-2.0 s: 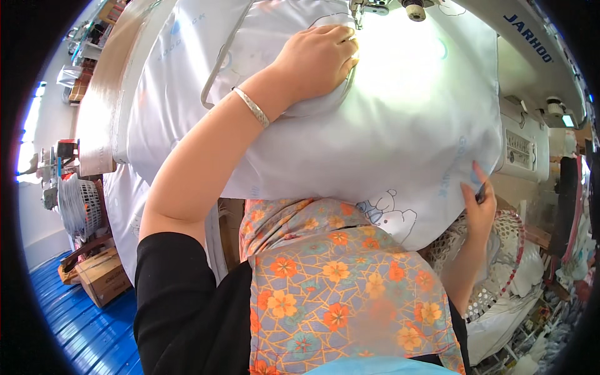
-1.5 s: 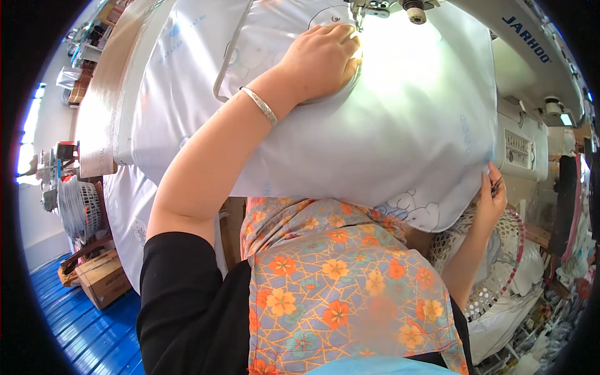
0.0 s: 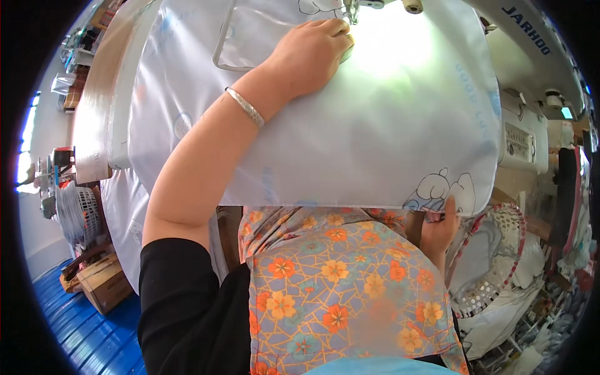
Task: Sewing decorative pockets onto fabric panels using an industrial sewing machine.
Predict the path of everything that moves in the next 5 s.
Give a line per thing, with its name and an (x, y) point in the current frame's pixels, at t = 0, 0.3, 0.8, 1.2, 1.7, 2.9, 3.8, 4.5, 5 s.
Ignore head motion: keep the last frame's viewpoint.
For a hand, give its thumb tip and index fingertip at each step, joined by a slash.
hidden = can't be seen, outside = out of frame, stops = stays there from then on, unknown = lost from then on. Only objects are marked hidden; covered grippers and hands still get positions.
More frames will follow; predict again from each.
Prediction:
white printed fabric panel: (319, 103) (317, 98) (323, 97) (323, 96) (327, 93) (309, 102) (306, 109) (293, 116) (294, 114)
clear pocket with grey trim: (277, 33) (274, 27) (279, 30) (276, 28) (277, 22) (261, 24) (268, 43) (275, 46) (277, 47)
thread snips: (434, 217) (442, 208) (447, 202) (455, 200) (477, 181) (394, 192) (490, 131) (362, 99) (361, 95)
left hand: (336, 50)/(348, 43) (334, 44)/(348, 37) (334, 45)/(348, 35) (334, 47)/(346, 38) (344, 51)/(346, 40) (345, 37)/(342, 33) (349, 45)/(346, 33) (245, 87)/(253, 69) (191, 106)/(204, 87)
right hand: (450, 197)/(451, 198) (456, 186)/(462, 183) (455, 178)/(464, 169) (443, 181)/(456, 171) (461, 163)/(480, 154) (369, 189)/(369, 178) (472, 125)/(467, 116) (373, 92)/(357, 81) (370, 88)/(357, 79)

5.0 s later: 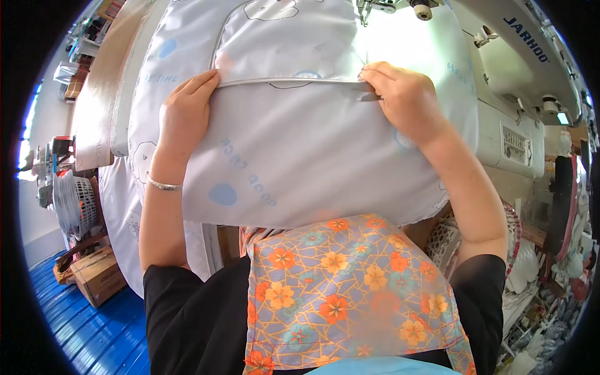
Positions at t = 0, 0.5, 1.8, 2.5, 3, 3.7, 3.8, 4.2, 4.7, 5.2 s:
white printed fabric panel: (305, 108) (304, 103) (300, 87) (301, 71) (294, 68) (270, 73) (271, 68) (279, 49) (260, 39) outside
clear pocket with grey trim: (292, 42) (291, 34) (290, 22) (297, 11) (288, 4) (291, 1) outside outside outside outside
thread snips: (369, 93) (368, 92) (372, 71) (380, 49) (405, 64) (244, 35) (244, 35) (458, 102) (468, 87) (470, 44)
left hand: (202, 94)/(217, 76) (205, 85)/(220, 67) (210, 62)/(223, 47) (217, 38)/(229, 28) (203, 55)/(210, 39) (223, 37)/(224, 37) (224, 36)/(225, 36) (236, 100)/(239, 93) (305, 137)/(312, 104) (299, 26)/(302, 17)
right hand: (378, 87)/(367, 77) (379, 86)/(368, 74) (379, 72)/(365, 53) (384, 52)/(372, 36) (403, 65)/(393, 47) (244, 38)/(250, 26) (242, 38)/(249, 28) (439, 97)/(447, 83) (457, 88)/(456, 74) (458, 31)/(459, 34)

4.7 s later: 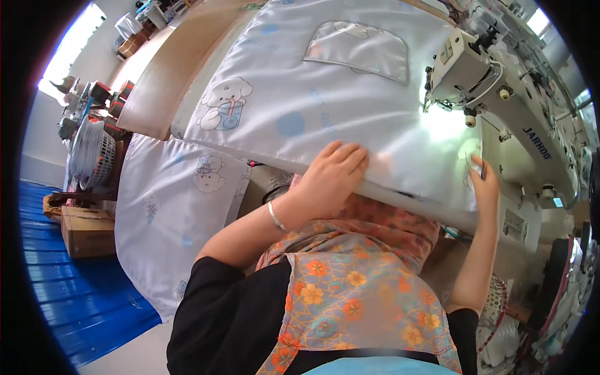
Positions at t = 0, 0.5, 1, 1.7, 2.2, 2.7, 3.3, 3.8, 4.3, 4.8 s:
white printed fabric panel: (342, 94) (342, 40) (338, 6) hidden hidden hidden hidden hidden hidden hidden
clear pocket with grey trim: (359, 50) (354, 12) outside hidden hidden hidden hidden hidden hidden hidden
white printed fabric panel: (169, 211) (169, 211) (169, 211) (172, 229) (144, 227) (242, 163) (383, 168) (387, 167) (377, 157) (393, 159)
thread snips: (482, 170) (492, 133) (489, 144) (484, 159) (481, 152) (463, 163) (433, 180) (476, 253) hidden hidden
left hand: (353, 183)/(367, 159) (367, 90)/(370, 83) (340, 38)/(341, 31) (230, 208)/(222, 195) (100, 179)/(109, 174) (394, 92)/(396, 92) (409, 125)/(414, 108) (221, 81)/(206, 73) (208, 103)/(202, 92) (202, 99)/(197, 90)
right hand: (473, 170)/(474, 158) (485, 122)/(485, 124) (480, 124)/(480, 131) (477, 151)/(474, 145) (475, 148)/(472, 141) (367, 209)/(351, 189) (432, 183)/(427, 170) (469, 245)/(469, 238) (471, 236)/(472, 229) (471, 231)/(473, 223)

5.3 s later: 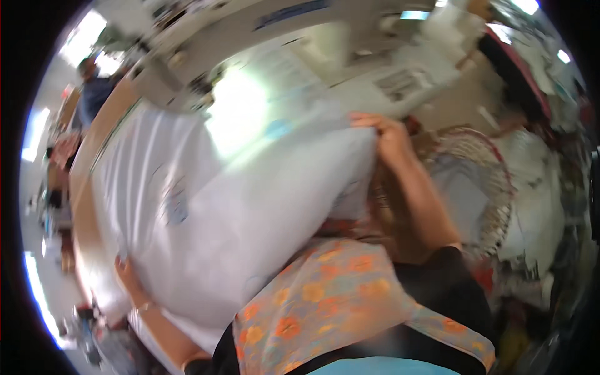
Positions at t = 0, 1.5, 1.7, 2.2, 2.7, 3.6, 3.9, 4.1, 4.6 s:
white printed fabric panel: (234, 197) (253, 192) (254, 190) (260, 188) (252, 181) (217, 221) stops
clear pocket with grey trim: hidden (464, 209) (464, 209) (464, 209) (453, 198) (206, 224) (209, 225) (229, 241) (241, 263)
thread snips: hidden hidden hidden hidden hidden (264, 242) (269, 249) (269, 186) (266, 196)
left hand: (126, 258)/(118, 254) (230, 174)/(219, 151) (231, 178)/(220, 155) (227, 168)/(219, 145) (226, 179)/(219, 157) (197, 212)/(173, 183) (210, 167)/(206, 163) (222, 182)/(221, 175) (229, 206)/(230, 198)
right hand: (362, 133)/(354, 126) (428, 171)/(432, 161) (461, 156)/(453, 152) (475, 167)/(476, 163) (426, 201)/(426, 200) (269, 241)/(267, 236) (273, 244)/(263, 242) (248, 197)/(241, 194) (248, 196)/(241, 193)

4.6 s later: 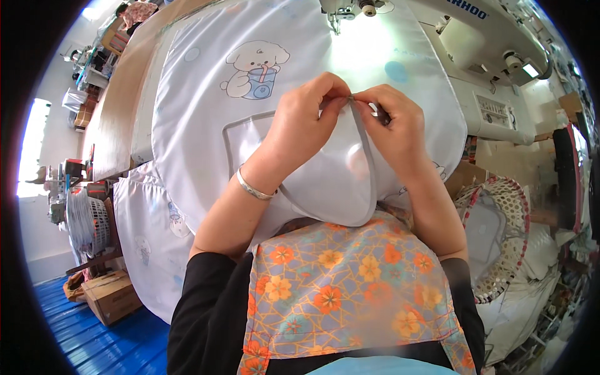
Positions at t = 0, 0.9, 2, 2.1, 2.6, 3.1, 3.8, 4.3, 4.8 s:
white printed fabric panel: (305, 112) (305, 112) (304, 107) (306, 107) (305, 106) (301, 115) (286, 110) (283, 113) (303, 106)
clear pocket with grey trim: (309, 159) (284, 96) (278, 80) (280, 79) (279, 78) (279, 72) (281, 65) (280, 70) (284, 65)
thread snips: (381, 113) (355, 50) (363, 60) (368, 66) (345, 81) (350, 82) (358, 102) stops
left hand: (341, 99)/(346, 93) (263, 51)/(264, 48) (342, 60)/(337, 47) (340, 55)/(337, 44) (314, 70)/(317, 55) (155, 178)/(147, 172) (240, 108)/(248, 95) (291, 83)/(285, 62) (341, 81)/(348, 64)
right hand: (363, 103)/(360, 96) (347, 45)/(351, 47) (365, 60)/(355, 52) (366, 65)/(354, 54) (358, 79)/(342, 71) (357, 76)/(344, 65) (364, 95)/(348, 84) (367, 98)/(348, 85) (364, 101)/(346, 88)

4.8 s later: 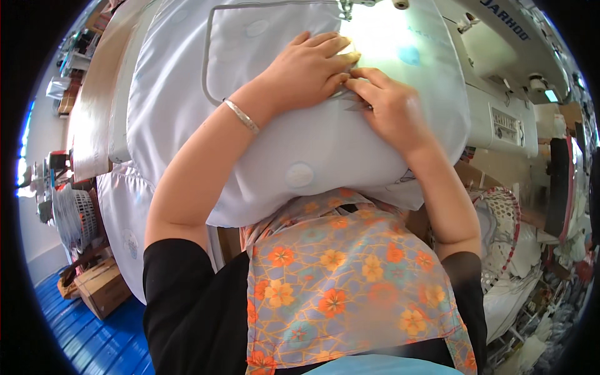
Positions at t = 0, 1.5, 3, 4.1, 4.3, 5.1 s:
white printed fabric panel: (300, 103) (302, 97) (311, 102) (301, 117) (303, 119) (314, 112)
clear pocket with grey trim: (278, 52) (273, 40) (253, 26) (252, 49) (259, 50) (277, 46)
thread snips: (359, 103) (441, 194) (479, 151) (452, 196) (476, 173) (491, 160)
left hand: (346, 75)/(355, 55) (334, 51)/(346, 42) (328, 34)/(335, 27) (329, 37)/(331, 31) (337, 42)/(333, 33) (349, 57)/(344, 34)
right hand: (370, 99)/(351, 83) (426, 188)/(428, 188) (466, 138)/(479, 126) (431, 191)/(433, 186) (457, 164)/(457, 156) (476, 152)/(479, 141)

